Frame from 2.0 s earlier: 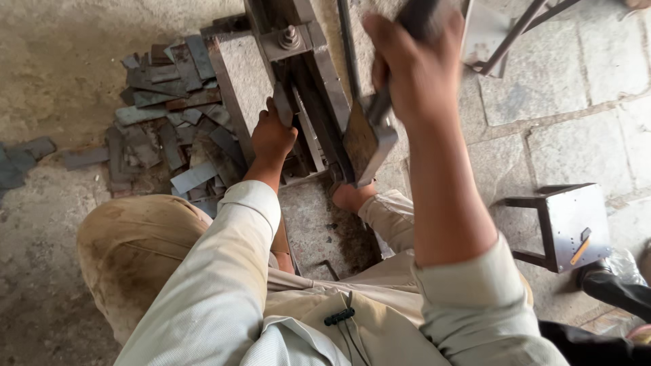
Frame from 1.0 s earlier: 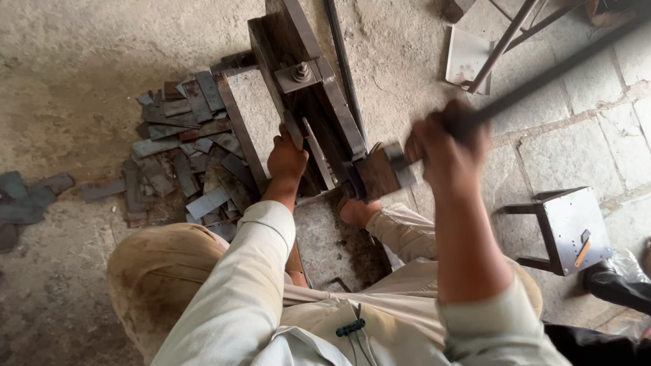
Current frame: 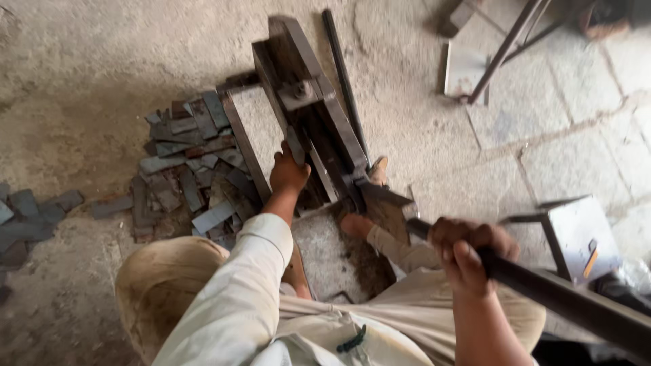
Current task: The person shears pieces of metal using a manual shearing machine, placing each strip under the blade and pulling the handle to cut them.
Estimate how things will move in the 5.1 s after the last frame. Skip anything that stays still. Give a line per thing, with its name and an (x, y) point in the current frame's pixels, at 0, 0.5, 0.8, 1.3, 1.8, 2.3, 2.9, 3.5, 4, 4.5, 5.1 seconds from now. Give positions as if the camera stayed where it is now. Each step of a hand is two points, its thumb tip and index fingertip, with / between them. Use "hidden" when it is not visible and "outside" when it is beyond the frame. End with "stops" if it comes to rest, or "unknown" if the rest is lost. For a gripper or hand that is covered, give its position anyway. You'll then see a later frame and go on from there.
long metal shear lever handle: (498, 267) (422, 83) (381, 59) (369, 58) (369, 57) (369, 56) (433, 103) (460, 154) (486, 240) (424, 86) (383, 60)
grey metal strip: (295, 146) (274, 155) (280, 149) (284, 147) (284, 145) (285, 146) (284, 148) (285, 146) (286, 145) hidden hidden
left hand: (307, 167)/(283, 143) (276, 163)/(272, 160) (294, 164)/(277, 145) (296, 161)/(273, 141) (296, 161)/(271, 143) (299, 159)/(275, 140) (298, 158)/(285, 144) (299, 160)/(285, 143) (302, 160)/(276, 141) (237, 177)/(215, 172) (76, 209)/(77, 222)
right hand: (462, 238)/(471, 253) (373, 102)/(392, 119) (342, 59)/(361, 79) (334, 51)/(336, 48) (334, 47)/(338, 37) (332, 48)/(338, 35) (376, 102)/(398, 116) (407, 145)/(429, 159) (452, 218)/(453, 228) (391, 88)/(409, 95) (357, 63)/(379, 53)

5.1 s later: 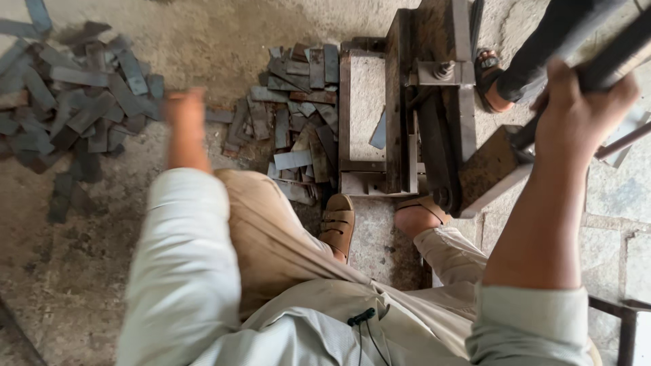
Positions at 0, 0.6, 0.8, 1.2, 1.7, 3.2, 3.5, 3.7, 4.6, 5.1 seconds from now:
long metal shear lever handle: (588, 81) (575, 171) (581, 183) (589, 193) (596, 202) hidden (605, 235) (609, 239) (610, 243) (578, 177)
bunch of metal strips: hidden hidden hidden hidden hidden (326, 156) (329, 154) (328, 152) (327, 150) (303, 162)
left hand: (199, 89)/(195, 101) (305, 171)/(293, 153) (311, 173)/(298, 162) (307, 175)/(296, 172) (313, 162)/(290, 155) (335, 162)/(314, 164) (338, 161)/(317, 161) (334, 161)/(320, 162) (336, 159)/(325, 159) (307, 153)/(294, 149)
right hand: (555, 72)/(586, 73) (572, 143)/(567, 156) (592, 161)/(585, 177) (588, 181)/(583, 184) (599, 198)/(598, 196) unknown

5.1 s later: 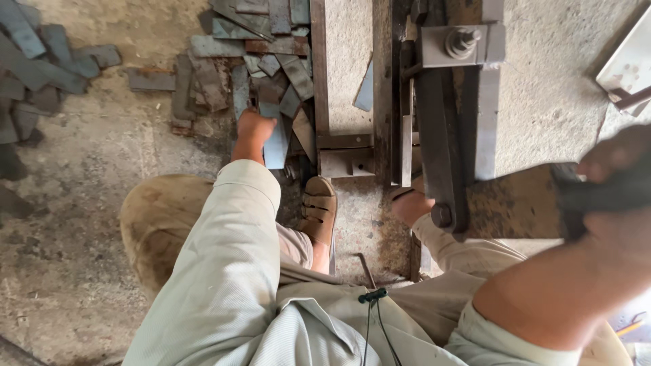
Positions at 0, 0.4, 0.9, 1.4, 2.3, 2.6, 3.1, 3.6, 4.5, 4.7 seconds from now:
long metal shear lever handle: (618, 193) outside outside outside outside stops
bunch of metal strips: (272, 132) (253, 124) (266, 124) (307, 143) (325, 194) (333, 217) (316, 219) (314, 231) (320, 254) (304, 215)
left hand: (276, 122)/(259, 116) (246, 115)/(235, 110) (258, 110)/(251, 107) (298, 131)/(296, 120) (323, 191)/(322, 172) (330, 216)/(335, 191) (299, 197)/(336, 177) (308, 220)/(341, 188) (329, 211)/(352, 185) (294, 178)/(318, 172)
right hand: (613, 147)/(604, 150) (631, 129)/outside outside (605, 95)/outside outside (458, 228)/(480, 177) (396, 226)/(402, 212) (329, 306)/(352, 210) (318, 299)/(324, 309) (330, 291)/(316, 253)

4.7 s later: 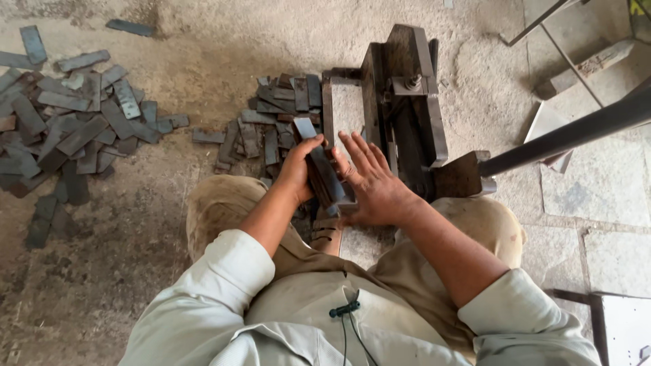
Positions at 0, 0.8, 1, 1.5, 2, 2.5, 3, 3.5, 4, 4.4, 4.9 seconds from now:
long metal shear lever handle: (568, 138) (568, 138) (568, 138) (568, 138) (556, 143) (544, 102) (519, 86) (520, 75) (516, 67) (500, 74) (495, 86)
bunch of metal strips: (321, 168) (295, 166) (295, 176) (293, 168) (292, 167) (310, 172) (342, 172) (347, 170) (349, 188) stops
left hand: (317, 133)/(331, 138) (299, 142)/(298, 153) (290, 151)/(290, 158) (292, 151)/(276, 160) (301, 156)/(280, 158) (322, 174)/(300, 169) (346, 179)/(320, 169) (350, 179)/(325, 168) (345, 178)/(322, 163) (347, 157)/(351, 174) (342, 155)/(340, 165)
right hand: (341, 221)/(334, 145) (345, 201)/(347, 156) (382, 260)/(381, 233) (337, 291)/(341, 263) (544, 129)/(538, 121) (570, 57)/(557, 67) (498, 86)/(546, 54) (501, 81)/(542, 49) (495, 69)/(524, 44) (487, 65)/(498, 56) (481, 61)/(473, 66)

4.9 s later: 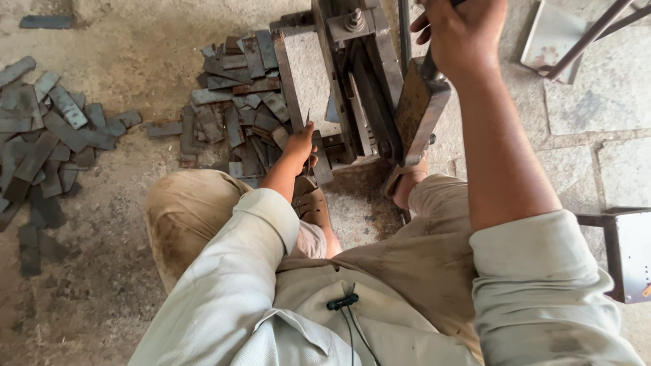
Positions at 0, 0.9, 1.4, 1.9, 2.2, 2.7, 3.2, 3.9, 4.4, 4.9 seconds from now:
long metal shear lever handle: (453, 20) (455, 4) (453, 17) (458, 15) (458, 14) (455, 6) (462, 7) (467, 1) stops
blue-grey metal strip: (308, 140) (344, 104) (329, 123) (332, 120) (336, 111) (310, 112) (309, 91) (344, 105) (342, 91) (342, 88)
left hand: (310, 123)/(312, 133) (346, 126)/(330, 94) (337, 114)/(333, 122) (336, 110)/(336, 119) (341, 124)/(330, 106) (313, 95)/(319, 103) (317, 75)/(307, 72) (348, 123)/(332, 92) (350, 111)/(329, 79) (350, 109)/(332, 81)
right hand: outside outside/(422, 6) outside/(422, 22) outside/(425, 19) outside/(423, 20) outside outside outside/(444, 2) outside outside

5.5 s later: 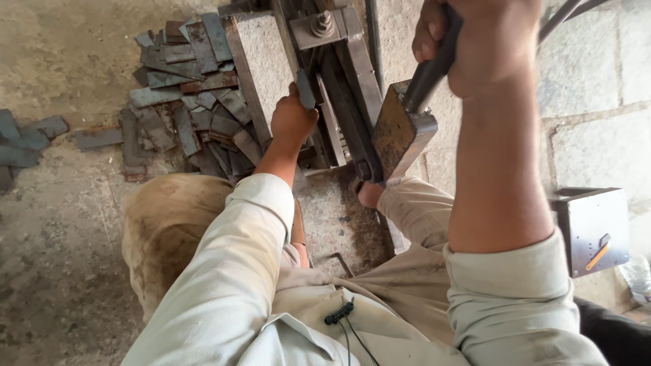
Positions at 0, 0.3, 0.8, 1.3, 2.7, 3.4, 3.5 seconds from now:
long metal shear lever handle: (453, 36) (552, 149) (547, 229) (519, 44) hidden (551, 141) (535, 178)
blue-grey metal strip: (305, 89) (303, 90) (305, 87) (289, 105) (300, 90) stops
left hand: (315, 114)/(290, 83) (315, 106)/(290, 81) (318, 111)/(290, 83) (281, 103)/(280, 99) (308, 110)/(286, 83) stops
right hand: outside (528, 114)/(536, 150) (528, 191)/(526, 198) (472, 30)/(496, 57) unknown

